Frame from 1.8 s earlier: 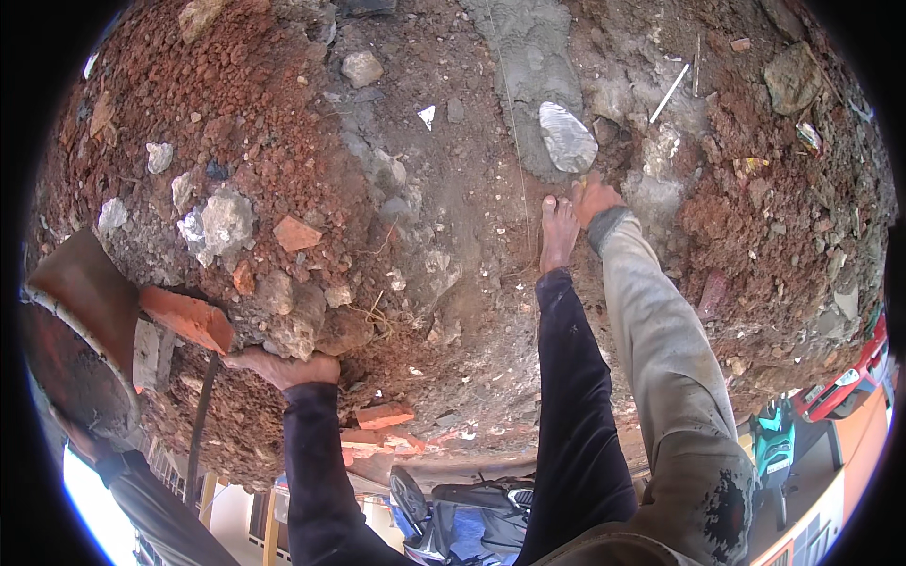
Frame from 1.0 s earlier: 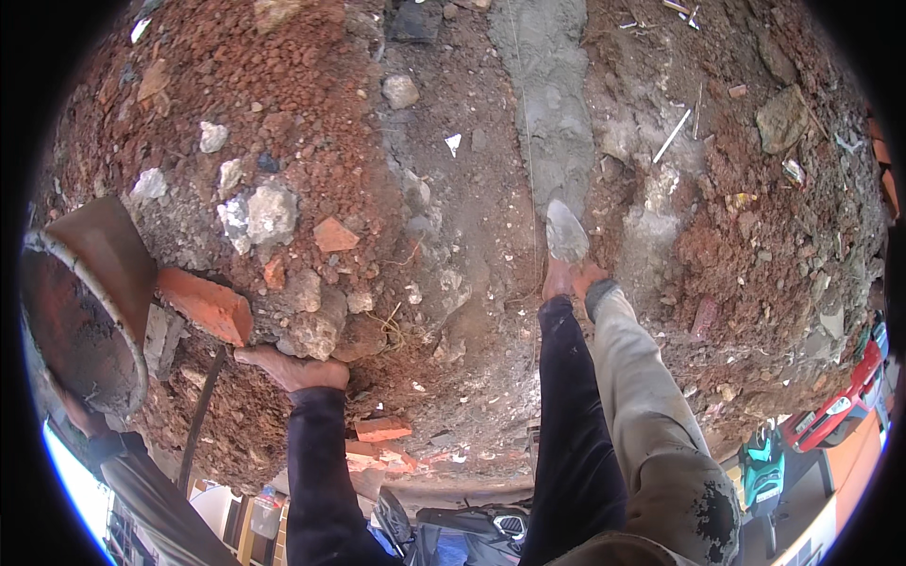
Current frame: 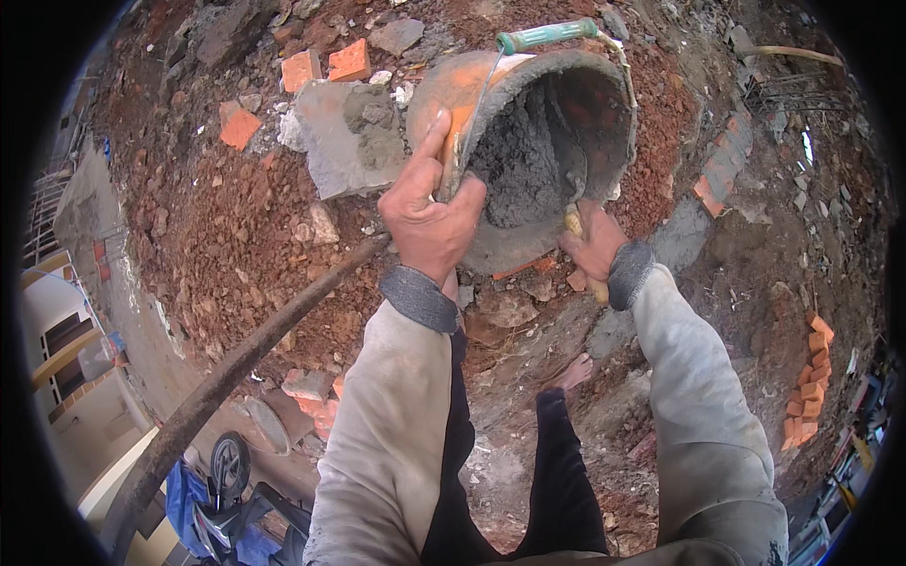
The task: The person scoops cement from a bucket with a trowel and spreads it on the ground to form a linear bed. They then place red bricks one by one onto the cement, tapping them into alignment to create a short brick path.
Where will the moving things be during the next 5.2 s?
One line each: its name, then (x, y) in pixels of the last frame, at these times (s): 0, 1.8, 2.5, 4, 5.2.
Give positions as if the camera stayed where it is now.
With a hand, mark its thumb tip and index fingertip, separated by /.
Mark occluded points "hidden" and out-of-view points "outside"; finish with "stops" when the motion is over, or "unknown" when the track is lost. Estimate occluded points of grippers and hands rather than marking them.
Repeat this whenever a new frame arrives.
steel trowel with wooden handle: (575, 202) (595, 374) (575, 367) (562, 375) (525, 263)
cement bucket: (524, 156) (442, 127) (411, 125) (421, 120) (467, 143)
left hand: (448, 181)/(435, 145) (405, 112)/(394, 81) (378, 108)/(364, 72) (421, 115)/(389, 80) (383, 110)/(375, 107)
right hand: (556, 237)/(563, 219) (565, 392)/(574, 389) (560, 382)/(565, 382) (547, 397)/(552, 398) (558, 361)/(567, 313)

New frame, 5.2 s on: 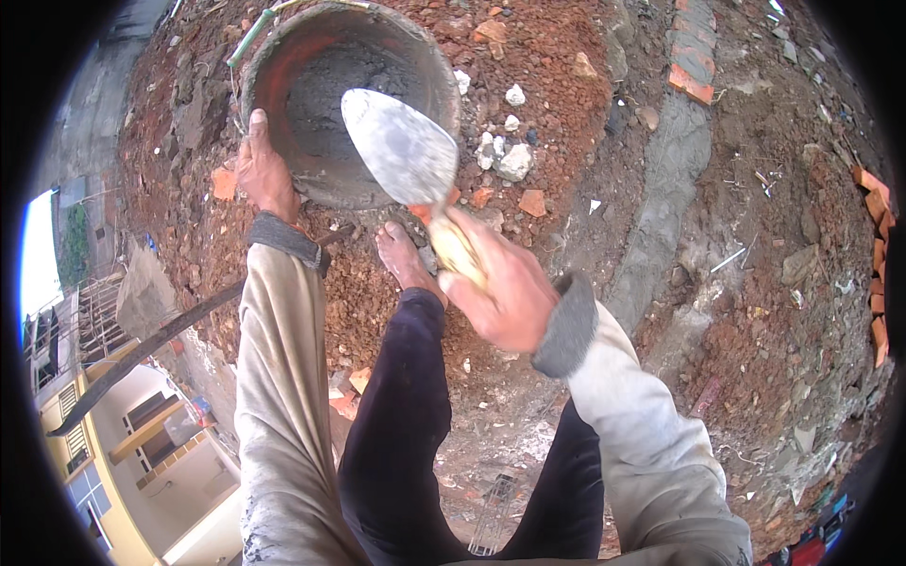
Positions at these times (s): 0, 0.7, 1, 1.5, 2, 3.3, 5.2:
steel trowel with wooden handle: (419, 178) (358, 131) (364, 131) (322, 158) hidden (239, 227) hidden
cement bucket: (350, 108) (325, 100) (338, 110) (325, 106) (407, 81) (308, 123) (296, 128)
red brick: (428, 209) (472, 279) (674, 419) (708, 292) (707, 117) (690, 106) (691, 108)
left hand: (259, 116)/(272, 117) (248, 138)/(250, 148) (270, 142)/(253, 160) (245, 155)/(240, 159) (554, 229)/(543, 220) (614, 259)/(616, 250) (615, 258)/(614, 253)
right hand: (472, 267)/(476, 212) (475, 312)/(506, 260) (668, 429)/(666, 406) (713, 283)/(700, 279) (704, 129)/(713, 112) (695, 116)/(692, 90) (698, 125)/(696, 99)

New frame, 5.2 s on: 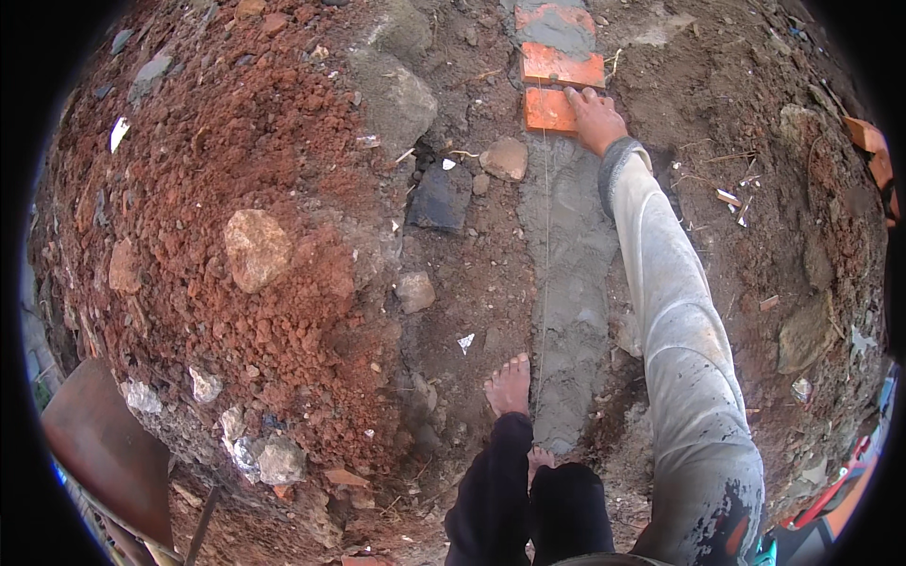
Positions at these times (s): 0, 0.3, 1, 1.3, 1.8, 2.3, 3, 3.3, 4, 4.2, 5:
cement bucket: (108, 456) (100, 439) (111, 427) (108, 454) stops
red brick: hidden hidden hidden hidden hidden (627, 275) (580, 174) (576, 166) stops
left hand: (521, 366)/(517, 358) (138, 480)/(137, 471) (136, 444)/(150, 451) (134, 511)/(151, 506) outside (239, 363)/(199, 309) (209, 348)/(183, 300) stops
right hand: (582, 127)/(567, 87) (601, 206)/(606, 155) unknown

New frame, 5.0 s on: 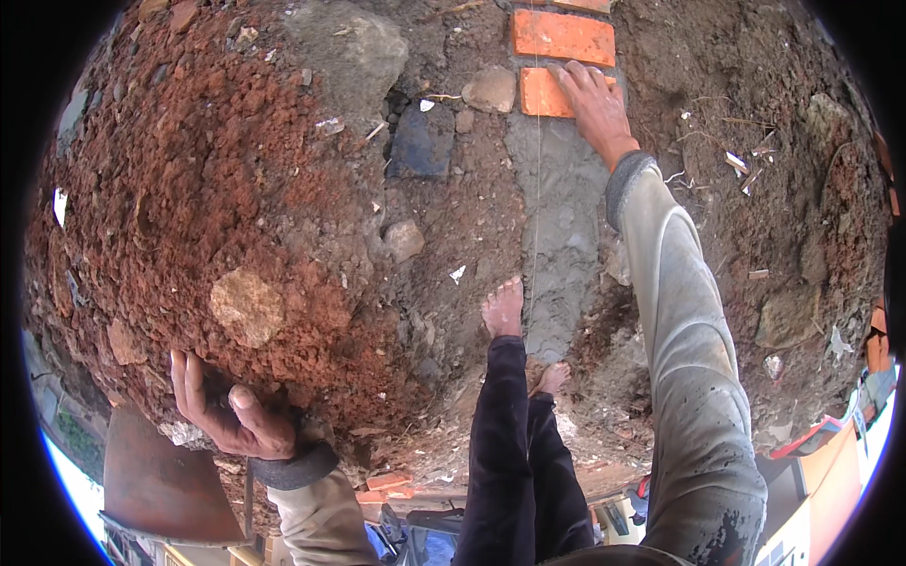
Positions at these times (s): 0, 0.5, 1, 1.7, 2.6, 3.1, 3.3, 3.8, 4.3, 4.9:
left hand: (229, 396)/(183, 356) (231, 400)/(183, 358) (231, 400)/(184, 360) (231, 404)/(184, 360) (233, 406)/(185, 360) (227, 400)/(180, 358) (219, 399)/(177, 358) (217, 399)/(177, 357) (222, 392)/(181, 355) (215, 367)/(178, 333)
right hand: (581, 96)/(556, 67) (605, 60)/(581, 15) (605, 52)/(577, 13) (611, 52)/(584, 11) (613, 52)/(586, 14) (587, 75)/(577, 42) (575, 114)/(559, 62) (582, 109)/(562, 65) (582, 132)/(590, 86) (816, 387)/(829, 380)

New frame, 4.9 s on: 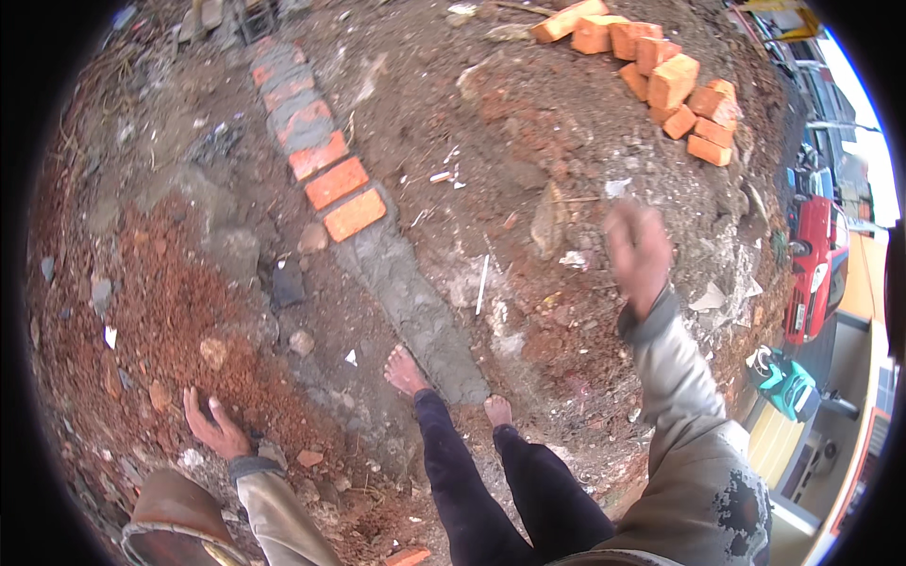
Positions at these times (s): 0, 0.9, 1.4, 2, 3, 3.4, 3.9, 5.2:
red brick: (713, 133) (784, 214) (491, 415) (388, 252) (387, 277) (381, 266) (378, 253) (378, 254)
red brick: (708, 150) (765, 240) (471, 439) (416, 381) (404, 368) (403, 365) (397, 367) (412, 378)
left hand: (210, 402)/(191, 390) (476, 429)/(468, 396) (462, 415)/(471, 381) (406, 363)/(385, 354) (394, 353)/(377, 344) (394, 351)/(377, 342) (389, 354)/(372, 345) (403, 362)/(380, 351)
right hand: (612, 236)/(622, 219) (765, 269)/(794, 236) (524, 447)/(524, 403) (407, 269)/(402, 235) (406, 290)/(397, 258) (402, 271)/(379, 247) (400, 255)/(374, 234) (395, 253)/(371, 233)

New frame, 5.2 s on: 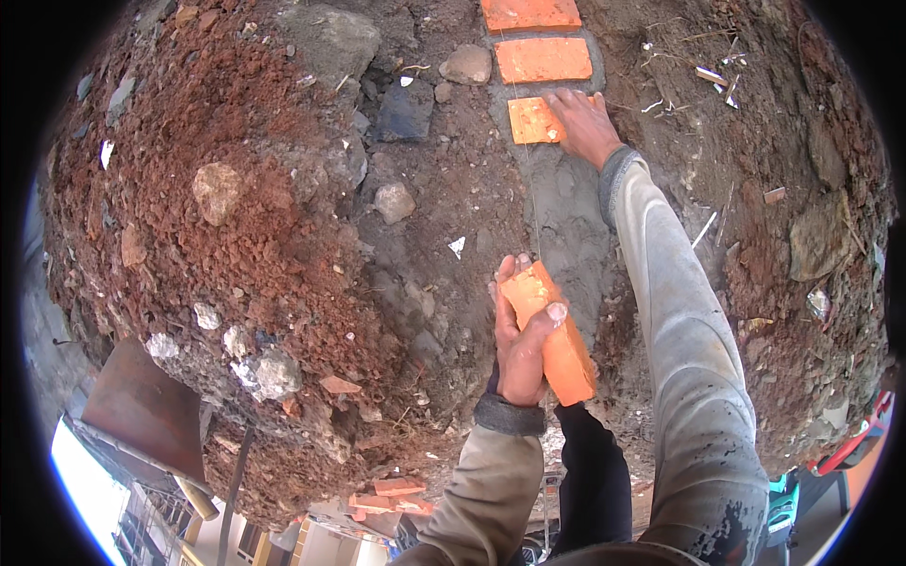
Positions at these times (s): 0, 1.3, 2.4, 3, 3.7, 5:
steel trowel with wooden handle: (191, 494) (191, 494) (191, 494) hidden hidden (160, 515)
red brick: (551, 333) (594, 205) (557, 184) (555, 190) (560, 191) (597, 221)
left hand: (553, 305)/(510, 261) (555, 323)/(546, 294) (544, 250)/(533, 244) (518, 182)/(509, 168) (526, 182)/(516, 166) (198, 530)/(212, 524)
right hand: (567, 129)/(546, 89) (598, 210)/(602, 162) (573, 181)/(552, 141) (583, 176)/(560, 146) (590, 177)/(566, 145) (591, 455)/(593, 439)

